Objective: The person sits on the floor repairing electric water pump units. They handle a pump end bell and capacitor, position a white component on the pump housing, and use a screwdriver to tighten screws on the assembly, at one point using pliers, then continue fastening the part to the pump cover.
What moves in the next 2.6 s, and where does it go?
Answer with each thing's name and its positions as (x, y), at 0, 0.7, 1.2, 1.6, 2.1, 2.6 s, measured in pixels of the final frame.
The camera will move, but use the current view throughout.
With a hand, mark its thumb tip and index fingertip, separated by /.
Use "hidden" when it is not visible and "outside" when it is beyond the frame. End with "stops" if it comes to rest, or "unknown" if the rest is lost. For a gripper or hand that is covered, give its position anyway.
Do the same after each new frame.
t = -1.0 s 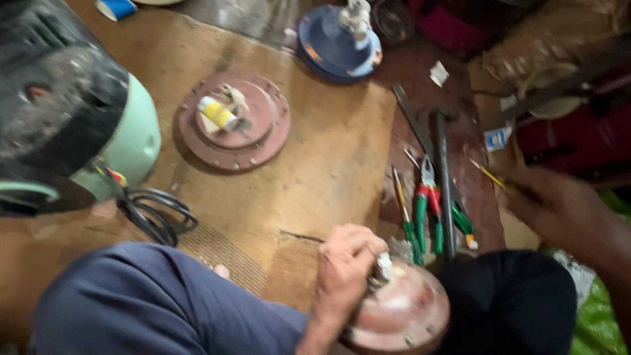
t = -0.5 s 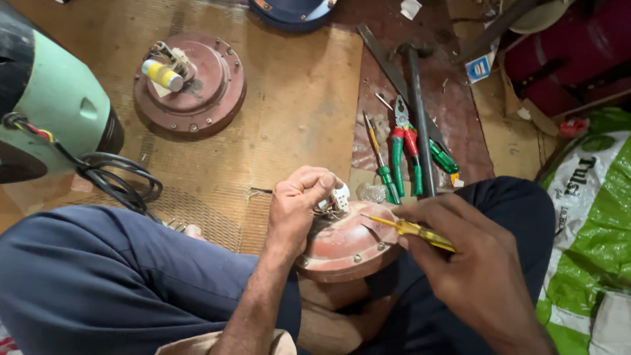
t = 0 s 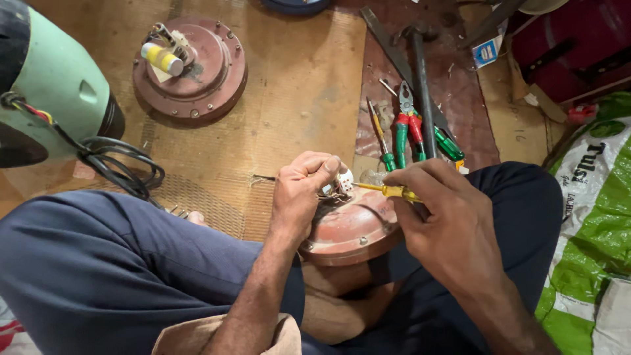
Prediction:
yellow screwdriver: (392, 191) (386, 189) (373, 189) (374, 183) (383, 182) (392, 199)
right hand: (393, 198)/(392, 177) (394, 197)/(387, 178) (384, 200)/(370, 183) (381, 191)/(372, 173) (380, 189)/(385, 175) (388, 205)/(394, 187)

